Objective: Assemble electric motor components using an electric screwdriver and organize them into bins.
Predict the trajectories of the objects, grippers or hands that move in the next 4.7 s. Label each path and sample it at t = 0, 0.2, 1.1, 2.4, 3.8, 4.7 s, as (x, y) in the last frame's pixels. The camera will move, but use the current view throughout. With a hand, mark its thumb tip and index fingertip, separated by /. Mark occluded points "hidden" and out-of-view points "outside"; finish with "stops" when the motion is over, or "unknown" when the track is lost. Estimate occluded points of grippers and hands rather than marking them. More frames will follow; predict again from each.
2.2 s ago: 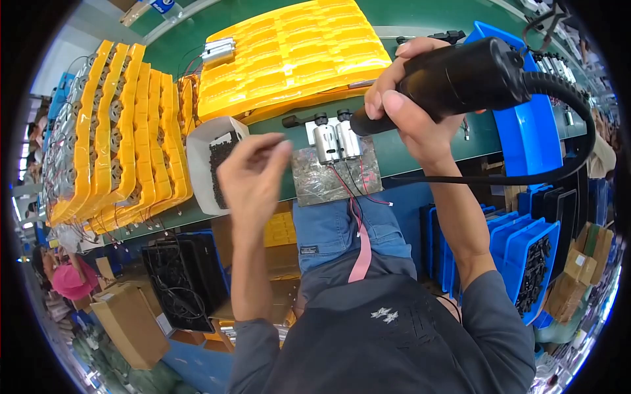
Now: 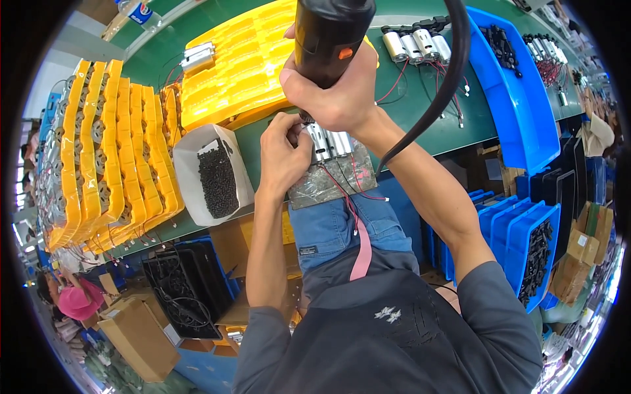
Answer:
black electric screwdriver: (327, 41) (330, 44) (282, 54) (474, 101) (537, 154) (438, 34)
pair of silver motors with black arms: (328, 142) (328, 142) (328, 142) (334, 138) (403, 35) hidden
left hand: (305, 135)/(305, 125) (311, 129)/(299, 113) (331, 135)/(312, 110) (352, 105)/(330, 107) (412, 16)/(397, 18) (420, 36)/(401, 49)
right hand: (286, 76)/(289, 40) (286, 77)/(287, 41) (256, 91)/(258, 66) (420, 115)/(432, 67) (491, 161)/(506, 110) (424, 21)/(431, 33)

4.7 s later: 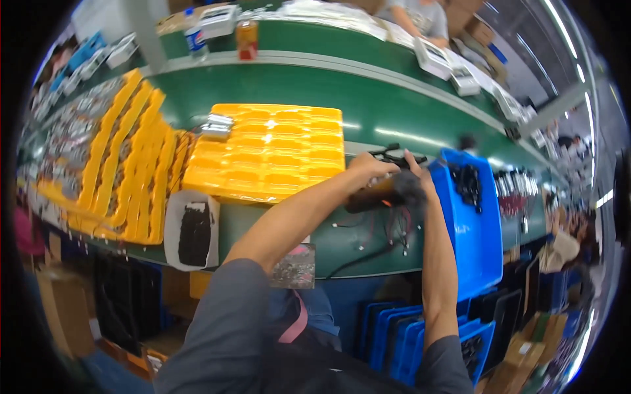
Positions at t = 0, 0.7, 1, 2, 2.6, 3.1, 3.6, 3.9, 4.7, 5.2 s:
bunch of assembled silver motors: (391, 169) (403, 186) (404, 144) (351, 84) (469, 152) stops
black plastic crank arm: hidden hidden hidden hidden hidden hidden hidden (469, 202) (400, 312) (354, 318)
left hand: (397, 171)/(378, 177) (406, 172)/(387, 172) (411, 130)/(395, 130) (356, 75)/(344, 71) (237, 112)/(224, 107) (221, 117)/(204, 107) (223, 125)/(209, 108) (217, 125)/(207, 114) (236, 124)/(223, 113) (220, 116)/(212, 120)
right hand: (406, 157)/(410, 166) (417, 164)/(414, 163) (422, 122)/(415, 124) (399, 83)/(412, 87) (452, 184)/(456, 177) (452, 197)/(455, 186) (451, 200)/(454, 196) (463, 210)/(470, 201) (386, 311)/(396, 293) (339, 319)/(347, 301)

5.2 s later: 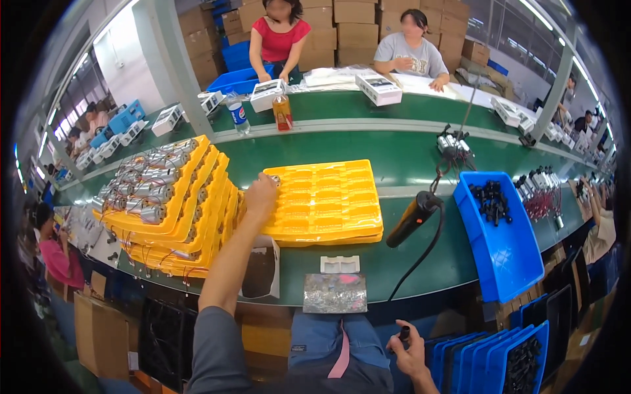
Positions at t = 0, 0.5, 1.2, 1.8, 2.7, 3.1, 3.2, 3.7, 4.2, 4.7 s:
silver motor with wires: (273, 180) (268, 166) (268, 187) (217, 258) (160, 241) (161, 227) (162, 226) (184, 190) (133, 247) (317, 336)
silver motor with wires: hidden (264, 182) (265, 214) (226, 282) (174, 263) (175, 251) (176, 249) (182, 217) (143, 279) (297, 344)
black plastic crank arm: (405, 336) (386, 324) (388, 303) (285, 232) (292, 217) (254, 220) (258, 221) (263, 229) (296, 242) (356, 287)
yellow molded plastic tray: (319, 199) (319, 199) (319, 199) (328, 189) (335, 182) stops
left hand: (271, 177)/(265, 181) (246, 160)/(255, 176) (233, 203)/(248, 190) (196, 273)/(215, 240) (149, 249)/(155, 234) (153, 234)/(157, 219) (156, 232)/(158, 217) (189, 193)/(183, 190) (127, 257)/(133, 231) (299, 319)/(315, 317)
right hand: (391, 338)/(398, 322) (373, 330)/(381, 309) (374, 307)/(376, 291) (296, 238)/(292, 223) (299, 223)/(290, 212) (256, 223)/(250, 214) (256, 224)/(252, 218) (264, 234)/(258, 227) (290, 239)/(287, 219) (356, 264)/(332, 283)

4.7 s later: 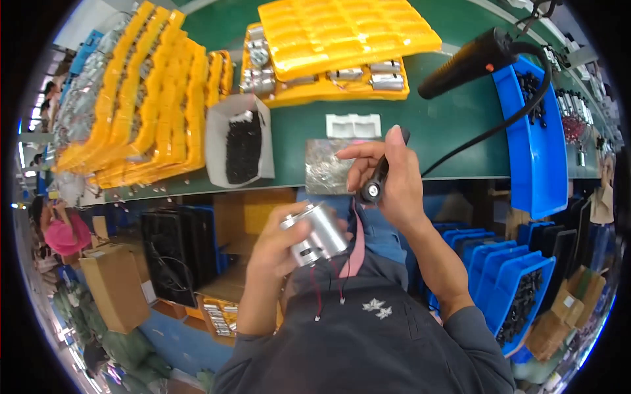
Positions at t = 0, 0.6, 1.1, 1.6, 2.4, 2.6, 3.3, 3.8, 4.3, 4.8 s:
silver motor with wires: (325, 230) (360, 223) (359, 229) (356, 218) (351, 199) (349, 197) (355, 209) (366, 202) (364, 147) (374, 172)
silver motor with wires: (301, 241) (336, 229) (334, 229) (341, 227) hidden hidden (289, 196) (335, 207) (343, 170) (346, 195)
black plastic crank arm: (383, 169) (405, 185) (391, 202) (377, 208) (363, 186) (354, 202) (399, 210) (403, 180) (420, 126) (401, 129)
left hand: (299, 223)/(323, 211) (359, 230)/(351, 207) (365, 247)/(345, 208) (360, 239)/(344, 199) (331, 208)/(339, 192) (331, 210)/(337, 194) (332, 200)/(310, 170) (361, 220)/(358, 203) (372, 167)/(355, 153) (380, 196)/(364, 173)
right hand: (384, 133)/(346, 161) (387, 197)/(390, 186) (370, 218)/(365, 199) (371, 218)/(364, 195) (355, 209)/(364, 190) (345, 207)/(351, 188) (370, 205)/(368, 185) (378, 181)/(361, 160) (389, 112)/(385, 107) (382, 129)/(367, 130)

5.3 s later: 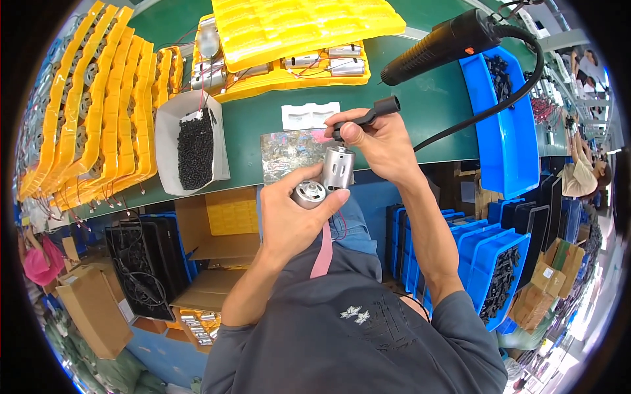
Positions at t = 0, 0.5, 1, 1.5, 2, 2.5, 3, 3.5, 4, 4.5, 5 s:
silver motor with wires: (337, 168) (337, 167) (335, 166) (336, 148) (330, 119) (322, 121) (323, 123) (327, 132) stops
silver motor with wires: (309, 194) (306, 193) (305, 185) (309, 171) (313, 139) (299, 153) (284, 171) (266, 192) (283, 219) (287, 225) (287, 229)
black plastic crank arm: (367, 116) (365, 120) (355, 136) (353, 121) (337, 95) (327, 97) (328, 100) (330, 101) (338, 101) stops
left hand: (345, 194)/(326, 168) (343, 194)/(326, 173) (336, 187)/(326, 170) (341, 170)/(330, 158) (337, 131)/(325, 136) (333, 130)/(306, 134) (330, 130)/(302, 132) (274, 179)/(267, 165) (294, 218)/(296, 196) (284, 214)/(296, 204) (293, 218)/(295, 207)
right hand: (343, 126)/(329, 124) (342, 128)/(328, 126) (358, 127)/(337, 122) (341, 128)/(335, 113) (327, 99)/(325, 92) (324, 102)/(324, 95) (319, 110)/(321, 97) (326, 108)/(323, 91) (547, 124)/(550, 115) (496, 92)/(498, 80) (530, 100)/(531, 101)

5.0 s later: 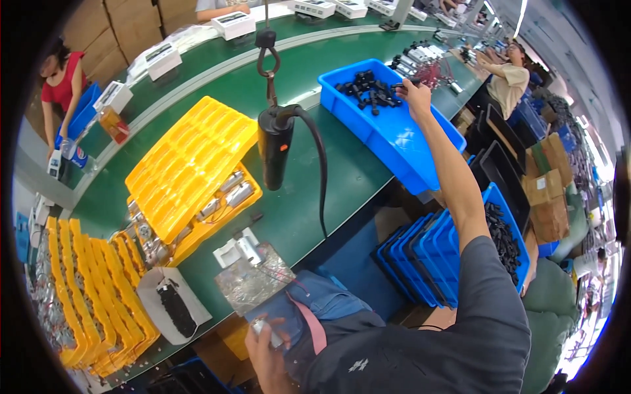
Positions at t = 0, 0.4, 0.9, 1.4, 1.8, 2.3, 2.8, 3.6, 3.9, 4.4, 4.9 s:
silver motor with wires: (267, 333) (266, 298) (262, 306) (275, 309) (272, 307) (275, 307) (255, 283) (236, 248) (233, 252) (222, 269) (222, 269)
black plastic crank arm: (402, 89) (336, 247) (287, 289) (280, 274) (276, 275) (277, 276) (244, 257) (224, 233) (215, 236) (200, 259) (200, 259)
left hand: (265, 324)/(265, 315) (294, 294)/(268, 278) (277, 299)/(264, 290) (283, 310)/(254, 287) (281, 307)/(246, 286) (281, 308)/(248, 285) (260, 285)/(237, 278) (241, 257)/(218, 256) (238, 263)/(213, 258) (178, 307)/(168, 300) (182, 306)/(175, 301)
right hand: (400, 84)/(403, 83) (332, 246)/(349, 234) (281, 294)/(268, 280) (268, 286)/(260, 275) (259, 290)/(252, 277) (261, 288)/(252, 279) (240, 264)/(232, 257) (226, 239)/(226, 235) (220, 242)/(218, 235) (298, 244)/(284, 214) (259, 163)/(256, 124)

